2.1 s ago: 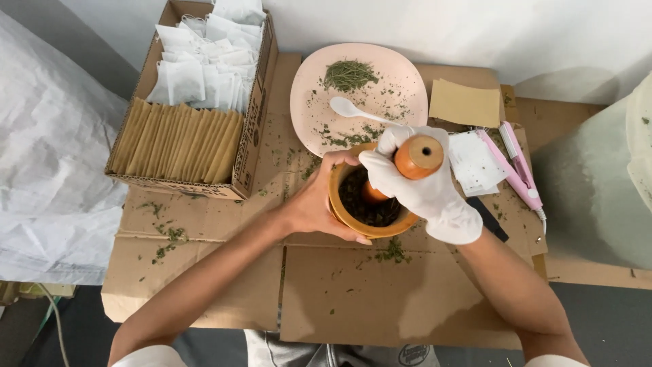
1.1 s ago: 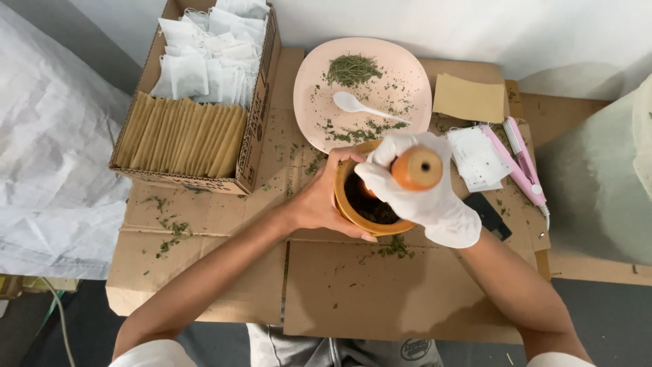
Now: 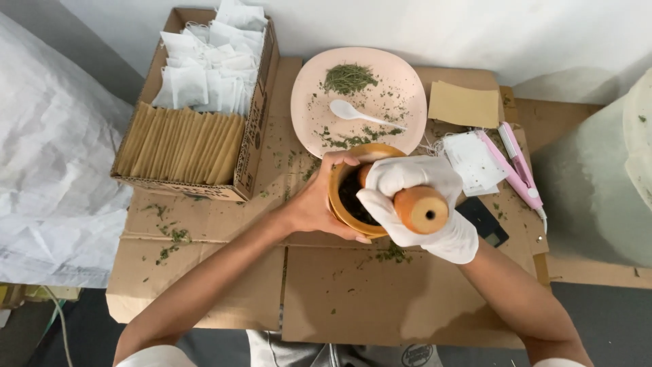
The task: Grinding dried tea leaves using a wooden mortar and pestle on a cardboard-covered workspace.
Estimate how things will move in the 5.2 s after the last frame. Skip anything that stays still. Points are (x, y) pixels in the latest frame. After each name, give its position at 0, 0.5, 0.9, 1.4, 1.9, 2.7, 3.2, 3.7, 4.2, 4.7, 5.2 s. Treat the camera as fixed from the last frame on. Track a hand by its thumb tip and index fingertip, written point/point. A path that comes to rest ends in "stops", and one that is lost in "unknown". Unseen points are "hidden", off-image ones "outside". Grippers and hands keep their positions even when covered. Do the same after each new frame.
wooden pestle: (401, 196) (411, 170) (402, 176) (404, 180) (397, 187) (407, 166) (415, 167) (436, 163) (404, 175) (398, 166) (397, 178)
right hand: (360, 159)/(377, 175) (379, 156)/(394, 159) (364, 162)/(383, 172) (361, 174)/(380, 185) (357, 179)/(372, 191) (370, 153)/(388, 164) (377, 153)/(397, 163) (393, 144)/(419, 150) (371, 157)/(388, 168) (371, 154)/(391, 161) (361, 165)/(379, 175)

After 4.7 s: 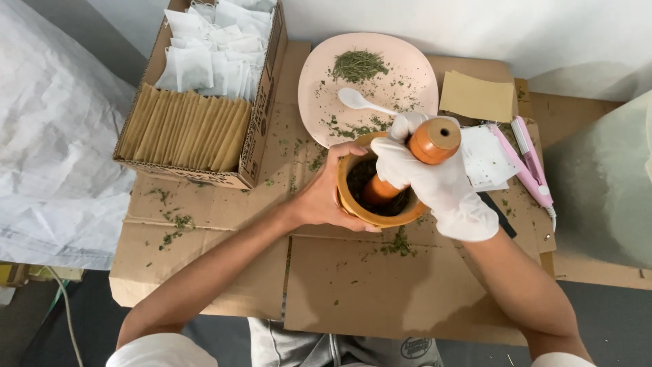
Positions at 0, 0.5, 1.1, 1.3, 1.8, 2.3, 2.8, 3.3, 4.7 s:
wooden pestle: (411, 163) (409, 175) (437, 167) (422, 172) (422, 165) (425, 159) (428, 169) (434, 168) (452, 158)
right hand: (383, 150)/(404, 157) (373, 161)/(390, 171) (406, 149)/(418, 163) (400, 151)/(413, 160) (408, 154)/(416, 151) (412, 147)/(416, 134) (383, 157)/(399, 165) (381, 171)/(397, 175) (416, 141)/(436, 151)

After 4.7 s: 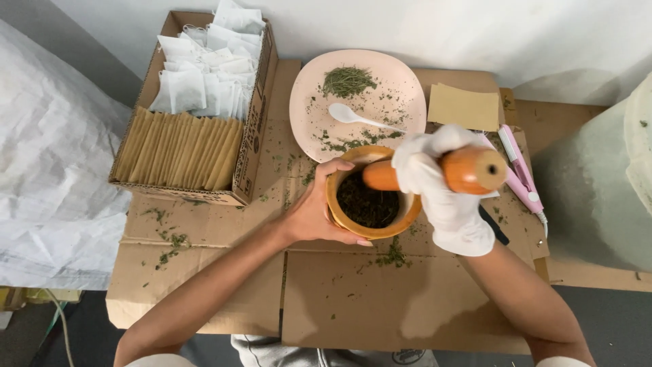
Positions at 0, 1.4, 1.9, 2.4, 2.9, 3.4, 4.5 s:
wooden pestle: (436, 173) (404, 183) (390, 190) (385, 193) (400, 202) (397, 185) (407, 178)
right hand: (401, 158)/(420, 167) (376, 210)/(381, 174) (361, 209)/(374, 182) (362, 206)/(378, 188) (363, 219)/(389, 149) (359, 190)/(377, 166) (378, 181)/(395, 150)

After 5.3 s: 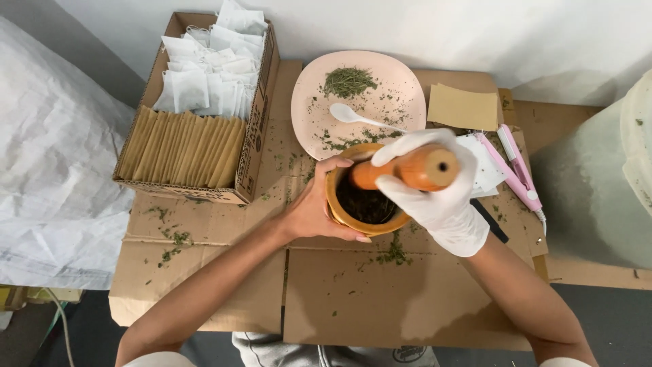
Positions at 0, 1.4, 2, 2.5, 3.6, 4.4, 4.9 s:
wooden pestle: (406, 170) (396, 174) (408, 167) (440, 151) (410, 176) (393, 161) (413, 160)
right hand: (370, 174)/(388, 142) (356, 185)/(370, 160) (374, 168)/(390, 150) (412, 141)/(437, 119) (374, 165)/(388, 170) (362, 164)/(380, 158) (377, 161)/(388, 157)

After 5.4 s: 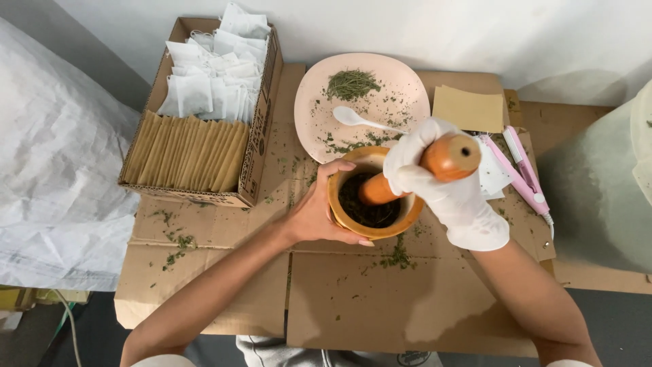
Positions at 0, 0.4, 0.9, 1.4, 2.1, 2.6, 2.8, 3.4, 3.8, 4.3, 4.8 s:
wooden pestle: (422, 170) (410, 176) (428, 175) (392, 180) (402, 169) (402, 173) (415, 178) (423, 179) (391, 178) (401, 173) (398, 167)
right hand: (381, 173)/(392, 170) (379, 175)/(390, 182) (375, 174)/(390, 172) (357, 179)/(372, 182) (366, 169)/(382, 165) (363, 180)/(380, 176) (371, 180)/(391, 175) (385, 174)/(402, 182) (355, 185)/(372, 186) (358, 178)/(376, 179) (362, 175)/(372, 172)

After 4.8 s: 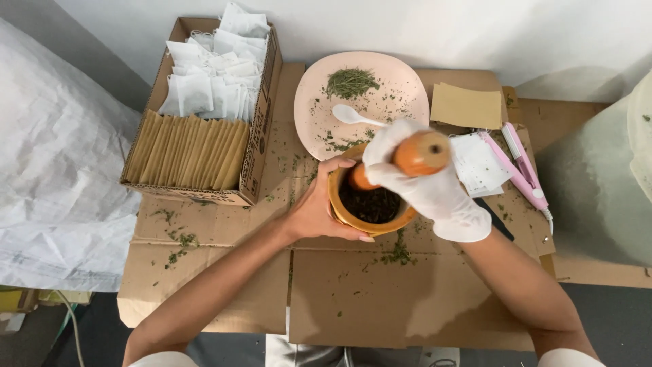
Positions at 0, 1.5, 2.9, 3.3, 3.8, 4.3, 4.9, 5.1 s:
wooden pestle: (400, 163) (416, 162) (397, 172) (394, 184) (402, 173) (410, 179) (406, 173) (403, 177)
right hand: (365, 172)/(374, 169) (377, 169)/(387, 168) (362, 197)/(370, 185) (363, 199)/(367, 185) (370, 196)/(371, 184) (358, 203)/(370, 191) (362, 196)/(374, 183) (364, 191)/(374, 178)

